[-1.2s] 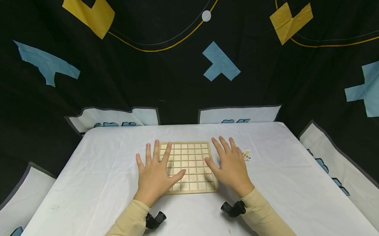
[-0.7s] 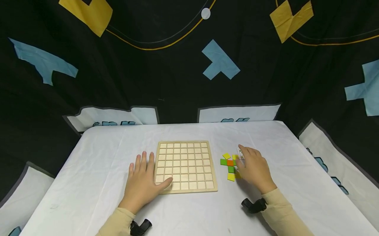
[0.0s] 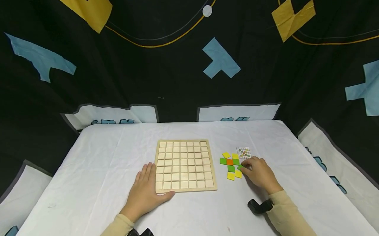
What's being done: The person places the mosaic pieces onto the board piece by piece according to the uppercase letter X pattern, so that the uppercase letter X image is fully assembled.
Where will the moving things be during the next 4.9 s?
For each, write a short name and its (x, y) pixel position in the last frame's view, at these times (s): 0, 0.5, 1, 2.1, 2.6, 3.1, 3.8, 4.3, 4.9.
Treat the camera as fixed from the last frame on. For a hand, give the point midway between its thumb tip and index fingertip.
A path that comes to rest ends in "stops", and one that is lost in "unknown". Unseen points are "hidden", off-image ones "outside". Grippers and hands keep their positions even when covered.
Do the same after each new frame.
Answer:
green square tile: (240, 167) (236, 159) (207, 149) (169, 148) stops
green square tile: (223, 161) (223, 161) (223, 161) (223, 161) (223, 161) (223, 161) (223, 161) (222, 161) (207, 156)
right hand: (236, 166) (230, 159) (201, 147) (165, 147) (166, 149) (186, 147) (216, 158) (215, 161) (199, 156)

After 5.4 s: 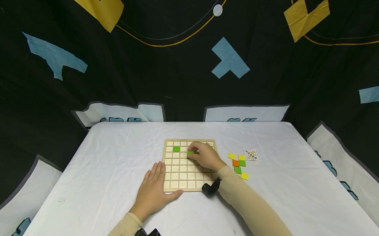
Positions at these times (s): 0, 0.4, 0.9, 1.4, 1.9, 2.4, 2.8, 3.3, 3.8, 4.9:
green square tile: (191, 153) (184, 153) stops
orange square tile: (236, 163) (236, 163) (236, 163) (236, 163) (236, 163) (236, 162) (220, 157) (194, 160) stops
right hand: (184, 154) (178, 153) (179, 158) (204, 156) (232, 163) (231, 162) (214, 157) (189, 159) (186, 160) (230, 170)

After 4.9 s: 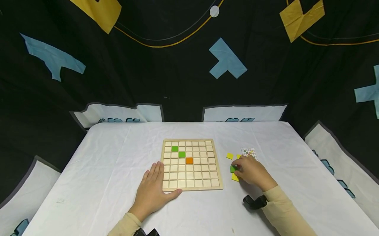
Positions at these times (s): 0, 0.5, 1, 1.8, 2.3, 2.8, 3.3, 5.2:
green square tile: (233, 169) (229, 166) (202, 166) (197, 168) stops
green square tile: (240, 163) (240, 163) (240, 163) (240, 163) (240, 162) (240, 162) (234, 162) (205, 175)
right hand: (228, 169) (223, 166) (197, 165) (192, 168) (215, 161) (237, 165) (230, 162) (202, 174)

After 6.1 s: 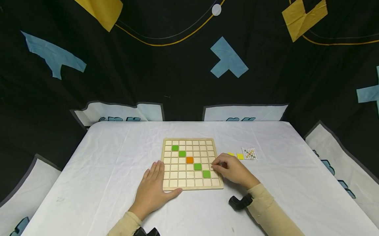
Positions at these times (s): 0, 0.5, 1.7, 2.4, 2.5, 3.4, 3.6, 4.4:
yellow square tile: (231, 155) (230, 155) (204, 147) stops
right hand: (208, 166) (226, 154) (199, 146) (198, 149) (198, 150) (228, 155) (232, 157) (236, 159)

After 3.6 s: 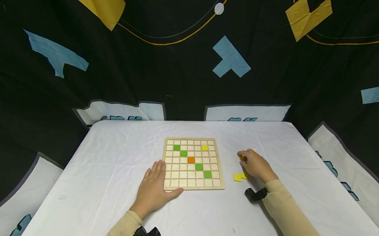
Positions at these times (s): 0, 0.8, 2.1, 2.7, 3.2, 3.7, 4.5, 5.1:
yellow square tile: (242, 157) (244, 158) (199, 152) stops
yellow square tile: (237, 178) (237, 178) (237, 178) (237, 178) (237, 178) (237, 178) (235, 174) (203, 163)
right hand: (234, 158) (237, 159) (194, 152) (193, 156) (207, 160) (226, 172) (230, 173) (198, 163)

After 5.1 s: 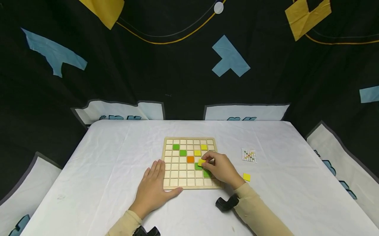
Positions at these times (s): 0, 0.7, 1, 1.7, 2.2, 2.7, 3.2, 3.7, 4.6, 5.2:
yellow square tile: (202, 163) (183, 165) (182, 166) (183, 167) (183, 167) (183, 167) (183, 167) (183, 167) hidden hidden
yellow square tile: (247, 177) (247, 177) (247, 177) (247, 177) (247, 177) (247, 176) (230, 168) (193, 166) (174, 174) (174, 175)
right hand: (197, 163) (179, 165) (179, 166) (191, 168) (227, 171) (240, 176) (225, 167) (189, 166) (170, 173) (174, 172)

